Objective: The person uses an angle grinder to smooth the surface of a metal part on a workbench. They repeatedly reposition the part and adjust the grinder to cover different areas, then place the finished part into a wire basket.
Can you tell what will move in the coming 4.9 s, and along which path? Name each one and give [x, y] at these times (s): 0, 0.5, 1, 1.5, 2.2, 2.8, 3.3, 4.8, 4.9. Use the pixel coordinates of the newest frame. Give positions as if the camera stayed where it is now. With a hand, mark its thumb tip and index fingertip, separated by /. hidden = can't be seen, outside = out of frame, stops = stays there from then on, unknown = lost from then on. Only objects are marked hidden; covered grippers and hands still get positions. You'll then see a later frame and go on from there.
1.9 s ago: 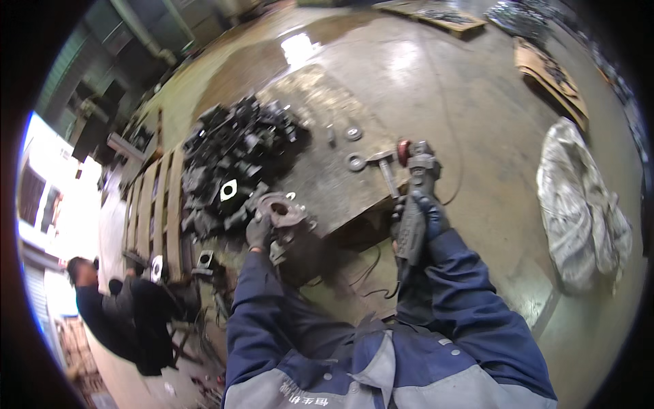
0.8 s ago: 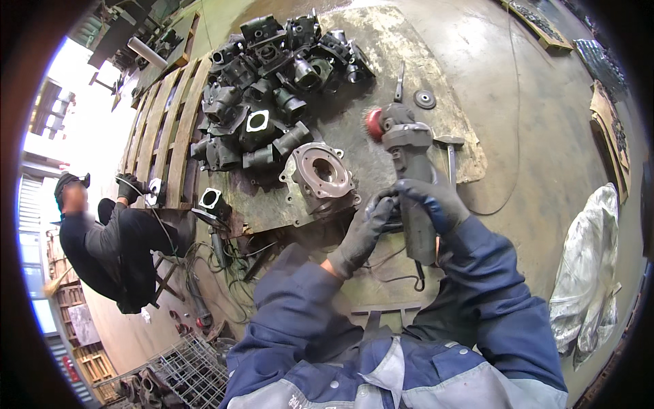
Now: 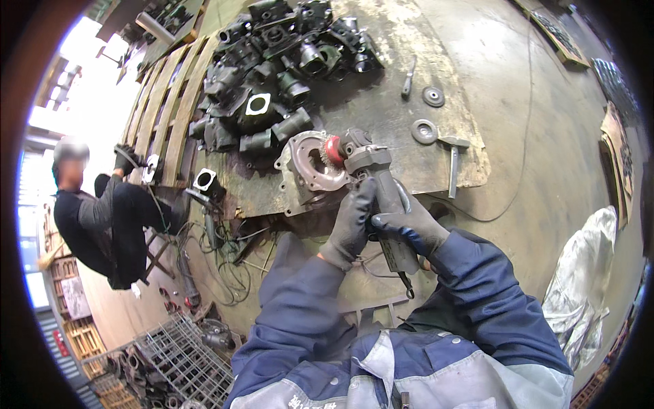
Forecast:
angle grinder with red cup brush: [381, 190] [385, 188] [379, 196] [359, 206] [363, 207] [365, 205] [354, 198] stops
left hand: [370, 183]/[384, 179] [363, 170]/[382, 173] [387, 192]/[383, 191] [364, 199]/[365, 201] [373, 205]/[371, 205] [375, 204]/[371, 201] [361, 194]/[359, 192] [363, 193]/[364, 197] [361, 189]/[362, 194]
right hand: [374, 221]/[375, 179] [376, 213]/[380, 179] [375, 224]/[372, 192] [360, 233]/[355, 206] [365, 236]/[361, 205] [366, 227]/[363, 197] [353, 221]/[350, 193] [361, 226]/[353, 199] [360, 223]/[352, 198]

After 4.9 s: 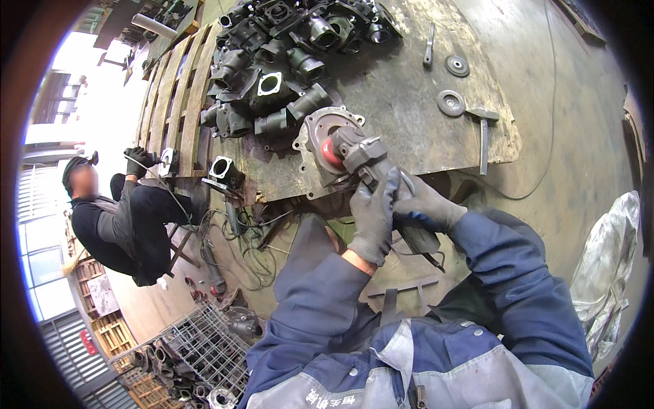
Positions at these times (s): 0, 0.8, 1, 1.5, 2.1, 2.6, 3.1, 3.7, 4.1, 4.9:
angle grinder with red cup brush: [381, 178] [364, 148] [366, 155] [375, 161] [377, 163] [380, 164] [386, 170] [377, 178] [381, 180] [402, 168]
left hand: [388, 168]/[389, 173] [363, 138]/[373, 141] [366, 150]/[377, 155] [381, 158]/[384, 164] [382, 160]/[388, 166] [382, 159]/[387, 164] [386, 165]/[392, 169] [384, 173]/[385, 173] [393, 175]/[390, 172] [410, 164]/[409, 163]
right hand: [388, 207]/[378, 178] [370, 173]/[361, 156] [373, 181]/[365, 158] [381, 187]/[372, 158] [383, 191]/[373, 160] [382, 193]/[374, 162] [383, 200]/[379, 168] [376, 208]/[372, 177] [378, 206]/[377, 176] [398, 195]/[398, 169]

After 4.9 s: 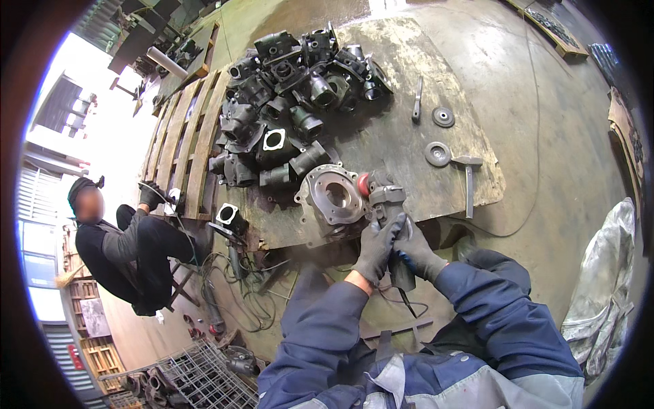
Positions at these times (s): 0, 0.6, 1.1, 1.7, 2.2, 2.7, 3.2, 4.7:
angle grinder with red cup brush: [391, 219] [374, 223] [376, 217] [376, 222] [378, 218] [395, 221] [389, 229] [370, 204]
left hand: [398, 214]/[397, 213] [380, 219]/[381, 220] [377, 215]/[381, 216] [377, 217]/[380, 218] [383, 225]/[381, 214] [398, 219]/[398, 219] [393, 223]/[396, 228] [364, 200]/[376, 202]
right hand: [389, 243]/[388, 220] [376, 244]/[367, 223] [374, 235]/[369, 215] [375, 239]/[368, 218] [376, 236]/[372, 217] [395, 245]/[388, 223] [391, 250]/[383, 229] [370, 227]/[364, 210]

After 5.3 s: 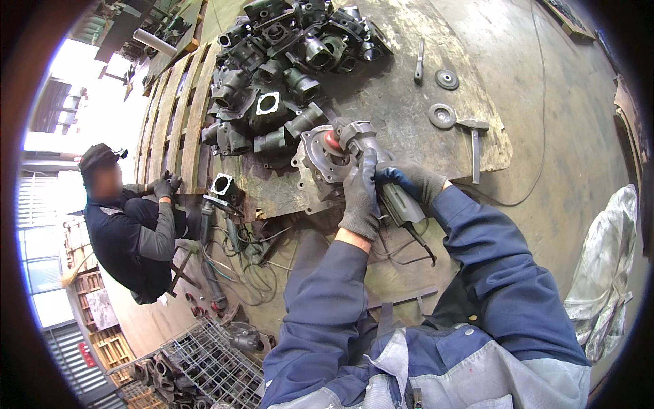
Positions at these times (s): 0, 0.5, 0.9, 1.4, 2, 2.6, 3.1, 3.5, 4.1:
angle grinder with red cup brush: [374, 157] [378, 163] [371, 157] [370, 156] [368, 145] [361, 142] [360, 142] [369, 146] [369, 146]
left hand: [365, 153]/[379, 153] [371, 159]/[385, 161] [361, 153]/[375, 152] [362, 154]/[375, 153] [359, 142]/[372, 141] [356, 140]/[373, 140] [357, 141]/[370, 144] [368, 146]/[377, 147] [369, 148]/[375, 147]
right hand: [371, 176]/[365, 164] [380, 179]/[369, 163] [370, 175]/[360, 159] [370, 176]/[360, 164] [369, 162]/[362, 159] [367, 160]/[359, 156] [369, 156]/[360, 158] [369, 157]/[360, 161] [375, 161]/[367, 164]

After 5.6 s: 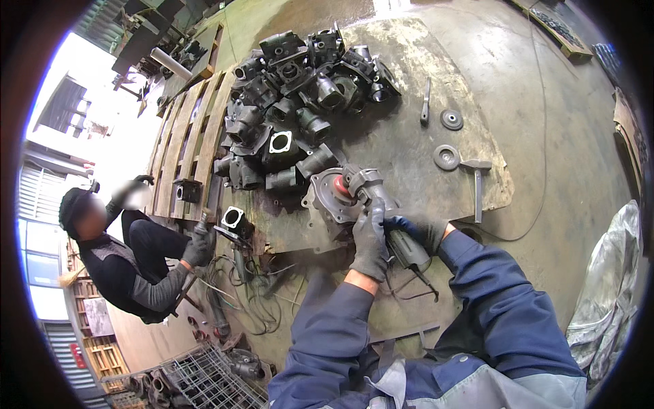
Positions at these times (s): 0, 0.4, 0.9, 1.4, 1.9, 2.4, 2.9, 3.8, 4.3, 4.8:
angle grinder with red cup brush: [380, 202] [382, 202] [382, 201] [387, 197] [385, 200] [390, 219] [385, 227] [378, 207] [385, 218] [380, 200]
left hand: [377, 201]/[390, 202] [380, 202]/[389, 200] [377, 199]/[388, 197] [381, 197]/[392, 196] [380, 199]/[391, 198] [396, 216]/[400, 217] [387, 221]/[394, 225] [372, 207]/[385, 208] [389, 216]/[396, 217] [379, 202]/[386, 200]
right hand: [381, 220]/[377, 220] [384, 220]/[378, 214] [382, 219]/[375, 211] [385, 209]/[379, 208] [384, 215]/[379, 217] [393, 236]/[385, 223] [389, 246]/[379, 226] [376, 229]/[373, 219] [393, 240]/[381, 214] [383, 218]/[374, 210]

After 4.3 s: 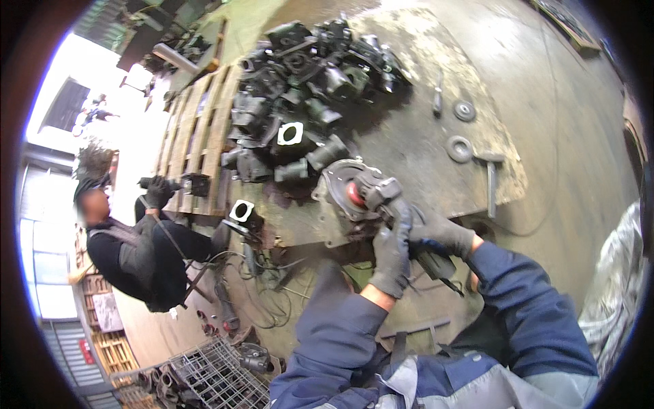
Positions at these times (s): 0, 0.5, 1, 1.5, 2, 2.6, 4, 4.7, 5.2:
angle grinder with red cup brush: [400, 213] [394, 194] [392, 192] [400, 204] [402, 223] [405, 230] [405, 206] [403, 206] [390, 201]
left hand: [403, 210]/[411, 212] [393, 196]/[400, 194] [397, 196]/[400, 193] [402, 204]/[407, 200] [410, 220]/[407, 218] [412, 227]/[409, 226] [408, 208]/[414, 207] [400, 209]/[407, 210] [383, 204]/[395, 200]
right hand: [408, 236]/[395, 209] [397, 213]/[387, 204] [397, 210]/[387, 202] [406, 219]/[397, 212] [404, 244]/[397, 226] [405, 250]/[398, 227] [407, 223]/[397, 219] [402, 224]/[394, 218] [388, 221]/[381, 208]

